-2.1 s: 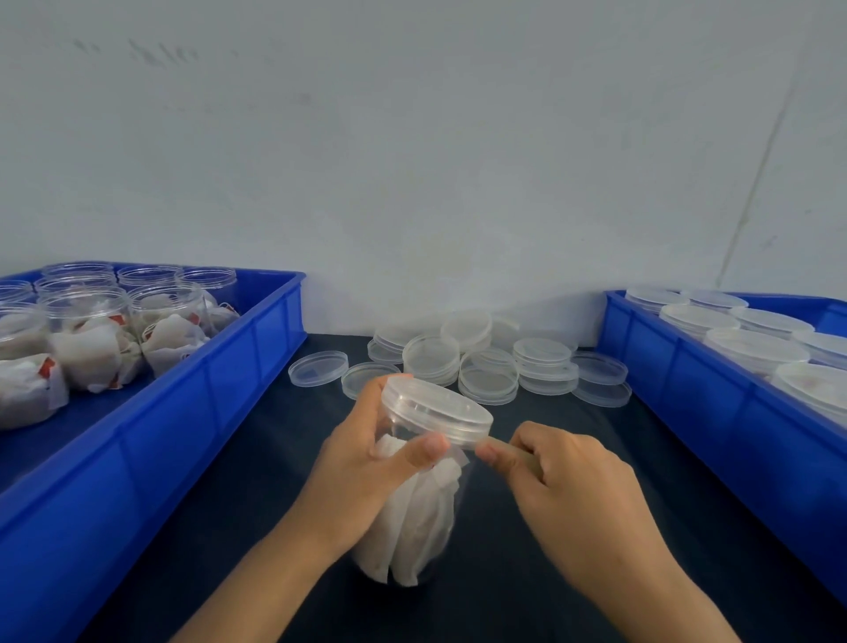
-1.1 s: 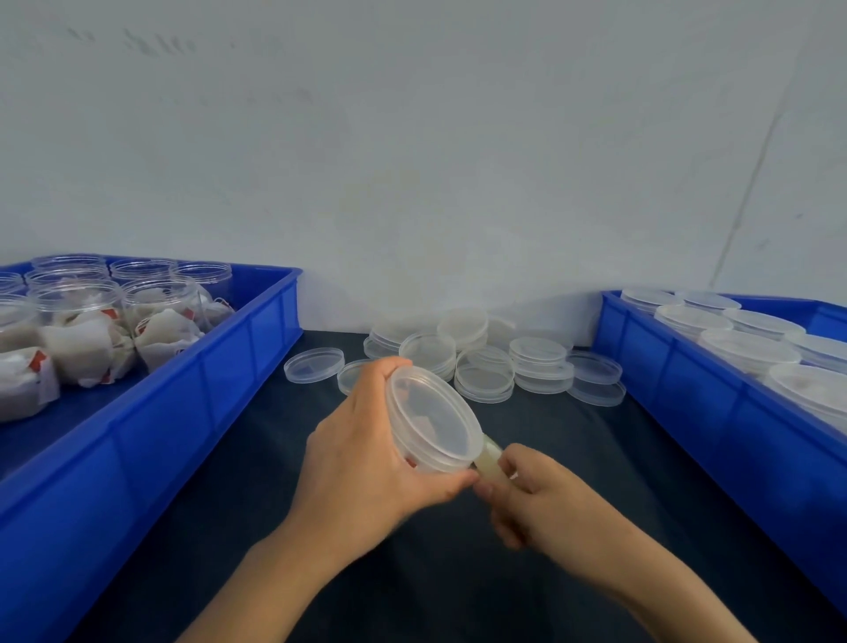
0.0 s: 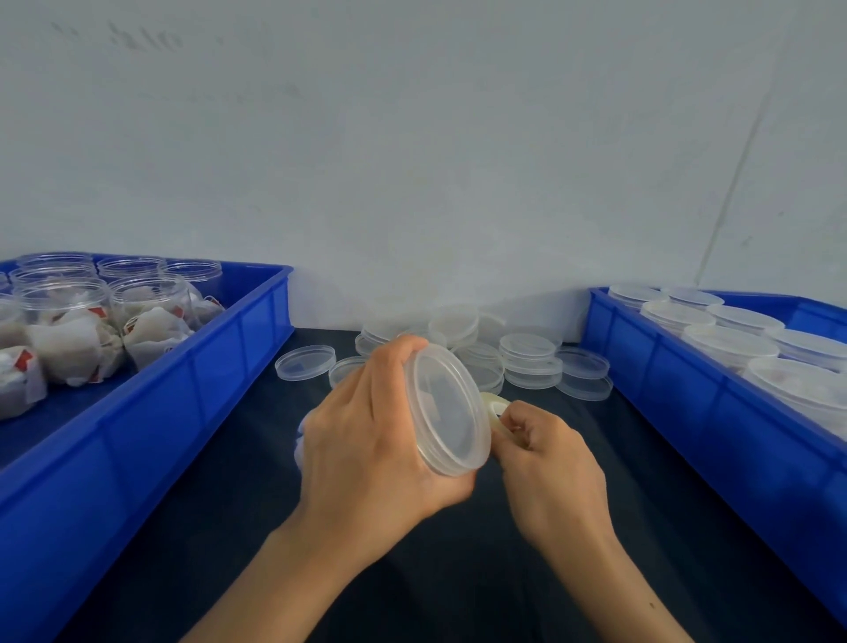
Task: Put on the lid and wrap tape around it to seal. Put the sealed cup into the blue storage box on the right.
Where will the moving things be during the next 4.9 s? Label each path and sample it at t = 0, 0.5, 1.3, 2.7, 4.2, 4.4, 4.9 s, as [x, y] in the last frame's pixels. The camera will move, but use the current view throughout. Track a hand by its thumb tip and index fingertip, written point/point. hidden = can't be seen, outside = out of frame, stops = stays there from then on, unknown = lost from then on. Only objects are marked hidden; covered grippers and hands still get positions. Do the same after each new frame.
clear lidded plastic cup of tea bags: [421, 414] [479, 494] [422, 436] [420, 468] outside outside outside
roll of clear tape: [498, 414] [567, 396] [487, 420] [492, 451] stops
left hand: [479, 459]/[417, 353] [546, 555]/[481, 386] [492, 468]/[412, 358] [479, 431]/[406, 370] [843, 427]/[766, 262] outside outside
right hand: [491, 419]/[512, 451] [563, 379]/[562, 420] [474, 428]/[485, 455] [454, 418]/[427, 374] [723, 358]/outside outside outside

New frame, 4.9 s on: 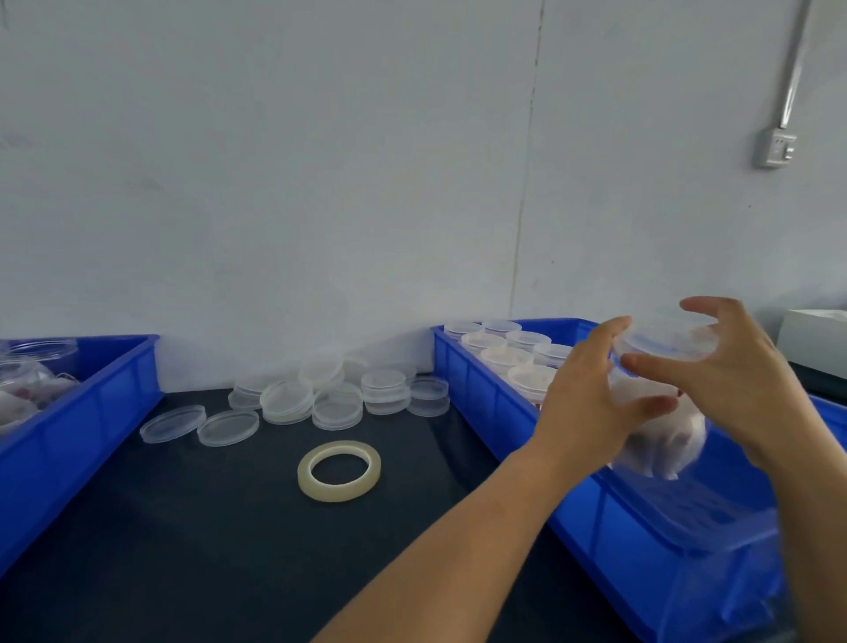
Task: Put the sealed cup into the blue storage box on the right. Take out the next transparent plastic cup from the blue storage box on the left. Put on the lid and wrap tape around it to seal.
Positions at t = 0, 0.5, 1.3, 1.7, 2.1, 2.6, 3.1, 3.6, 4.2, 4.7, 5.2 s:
clear lidded plastic cup of tea bags: [660, 398] [665, 432] [652, 476] [648, 474] hidden hidden hidden hidden hidden hidden hidden
clear plastic cup of red-tagged tea bags: [11, 400] [11, 400] [11, 400] [11, 400] [11, 400] [11, 400] outside [19, 423] [60, 331] [214, 445] [221, 465]
left hand: [666, 392]/[622, 317] [665, 439]/[631, 368] [634, 474]/[614, 426] [437, 410]/[450, 370] [104, 461]/[123, 424] outside outside outside [31, 300]/[13, 285] [230, 432]/[178, 393] [239, 471]/[171, 421]
right hand: [620, 350]/[678, 292] [611, 394]/[677, 342] [611, 440]/[633, 423] [432, 395]/[428, 380] [98, 461]/[96, 442] outside outside [14, 400]/[2, 379] [33, 298]/[57, 285] [207, 429]/[205, 409] [209, 434]/[217, 397]

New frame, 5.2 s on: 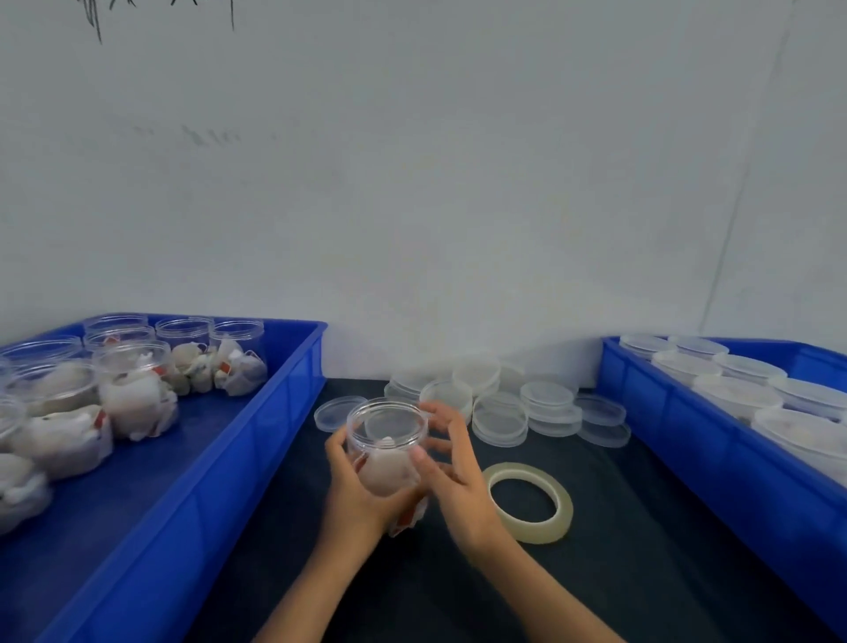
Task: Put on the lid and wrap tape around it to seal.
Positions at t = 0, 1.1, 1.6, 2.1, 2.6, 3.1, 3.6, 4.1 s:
clear plastic cup of red-tagged tea bags: [389, 467] [365, 445] [437, 480] [443, 482] [449, 492] [439, 490] [445, 492] [453, 494]
translucent round plastic lid: hidden [415, 431] [495, 488] [527, 465] [521, 470] [507, 478] [518, 486] [518, 476]
left hand: [427, 487]/[360, 420] [405, 483]/[340, 419] [462, 558]/[423, 435] [472, 559]/[438, 434] [476, 586]/[422, 431] [412, 453]/[433, 454] [442, 463]/[435, 455] [430, 461]/[462, 483]
right hand: [409, 447]/[416, 407] [387, 453]/[411, 403] [467, 524]/[501, 426] [510, 476]/[506, 415] [496, 464]/[491, 420] [481, 476]/[482, 415] [514, 453]/[496, 409] [501, 464]/[483, 411]

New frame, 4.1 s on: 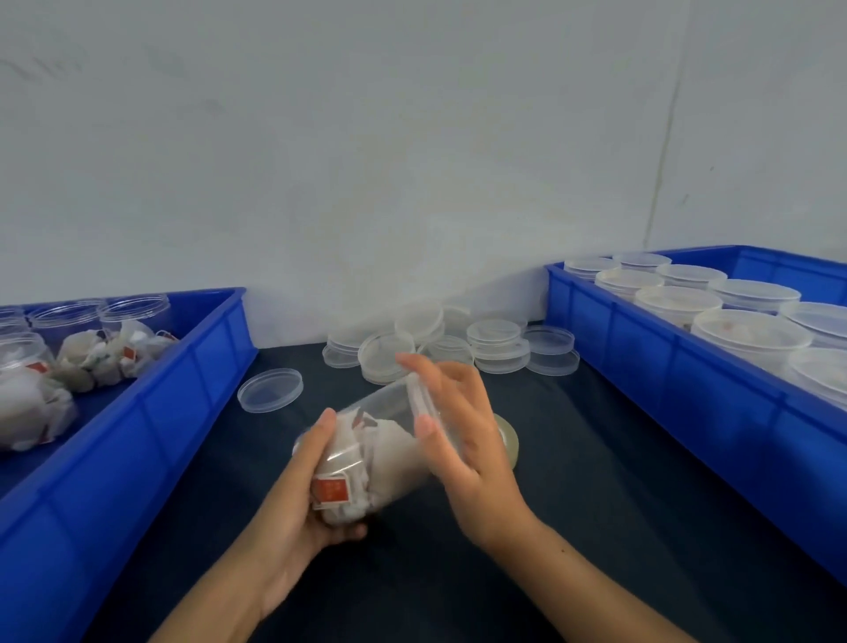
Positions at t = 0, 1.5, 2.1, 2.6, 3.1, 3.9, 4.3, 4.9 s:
roll of clear tape: [500, 444] [465, 441] [417, 439] [415, 452] [420, 449] [431, 456] [423, 457] [436, 442]
clear plastic cup of red-tagged tea bags: [372, 452] [351, 426] [336, 423] [336, 423] [336, 423] [336, 423] [336, 423] [347, 443]
translucent round plastic lid: [434, 422] [349, 378] [331, 384] [331, 384] [331, 384] [331, 384] [331, 384] [347, 383]
left hand: [340, 420]/[387, 438] [394, 470]/[325, 451] [398, 471]/[395, 440] [391, 469]/[391, 470] [398, 475]/[392, 461] [378, 459]/[381, 467] [378, 451]/[363, 422] [385, 449]/[315, 363]
right hand: [413, 412]/[392, 355] [419, 466]/[433, 441] [399, 462]/[396, 466] [404, 495]/[397, 472] [412, 487]/[401, 470] [399, 468]/[429, 440] [401, 455]/[395, 459] [426, 415]/[424, 444]

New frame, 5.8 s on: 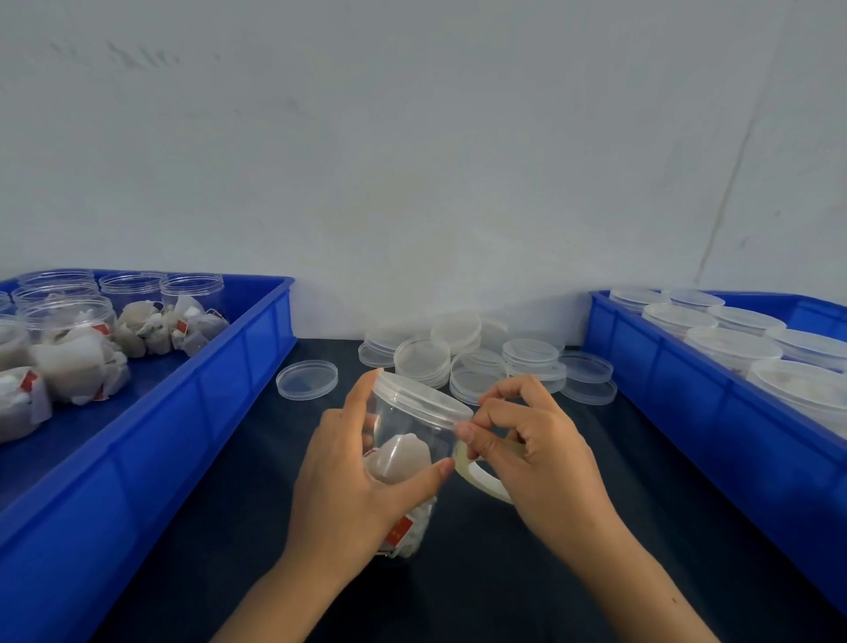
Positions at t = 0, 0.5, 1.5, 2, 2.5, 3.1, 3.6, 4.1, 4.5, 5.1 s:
roll of clear tape: [487, 468] [484, 465] [493, 476] [501, 511] [490, 434] [483, 435] [473, 447] [468, 430] [473, 435] [478, 448]
clear plastic cup of red-tagged tea bags: [405, 464] [399, 463] [409, 473] [394, 471] [382, 474] [393, 490] [392, 472] [365, 472] [375, 479] [395, 464]
translucent round plastic lid: [422, 400] [417, 399] [429, 409] [408, 409] [393, 405] [406, 416] [405, 405] [374, 402] [391, 410] [411, 401]
left hand: [455, 476]/[385, 362] [447, 467]/[383, 360] [460, 475]/[405, 382] [452, 458]/[393, 384] [427, 441]/[377, 382] [415, 453]/[376, 388] [420, 432]/[390, 367] [410, 440]/[373, 388] [412, 465]/[371, 391] [397, 409]/[382, 364]
right hand: [451, 428]/[461, 450] [452, 427]/[465, 451] [453, 429]/[474, 406] [445, 451]/[447, 437] [472, 429]/[508, 477] [458, 420]/[497, 464] [438, 427]/[493, 478] [441, 439]/[501, 482] [452, 432]/[513, 474] [444, 428]/[501, 479]

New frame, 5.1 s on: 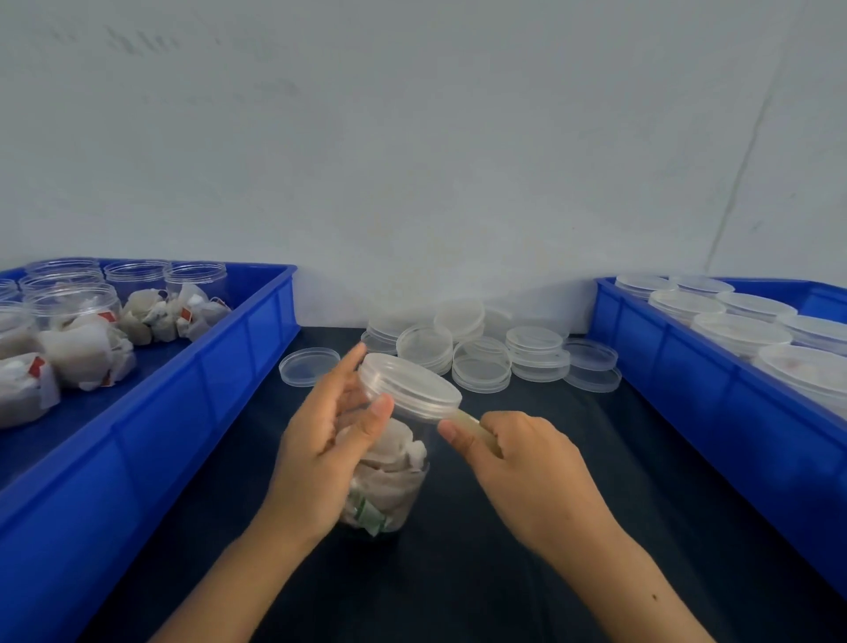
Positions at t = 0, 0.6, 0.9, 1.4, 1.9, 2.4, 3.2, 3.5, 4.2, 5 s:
roll of clear tape: [476, 432] [463, 423] [474, 424] [476, 420] [467, 431] [477, 412] [468, 429] [462, 426] [469, 418] [457, 424]
clear plastic cup of red-tagged tea bags: [393, 447] [368, 443] [372, 443] [381, 463] [386, 447] [376, 444] [386, 454] [387, 447] [374, 448] [380, 444]
translucent round plastic lid: [409, 384] [372, 380] [384, 384] [396, 395] [398, 382] [387, 379] [405, 388] [401, 386] stops
left hand: [394, 392]/[380, 348] [409, 421]/[354, 363] [416, 434]/[368, 366] [407, 441]/[364, 379] [436, 431]/[383, 360] [422, 418]/[372, 369] [412, 411]/[391, 374] [446, 436]/[390, 363] [411, 428]/[389, 371] [427, 441]/[370, 339]
right hand: [442, 411]/[499, 463] [424, 429]/[488, 472] [444, 418]/[501, 466] [440, 408]/[497, 456] [432, 419]/[477, 466] [447, 414]/[500, 459] [447, 409]/[474, 470] [434, 417]/[480, 480] [454, 411]/[492, 459] [432, 426]/[472, 471]

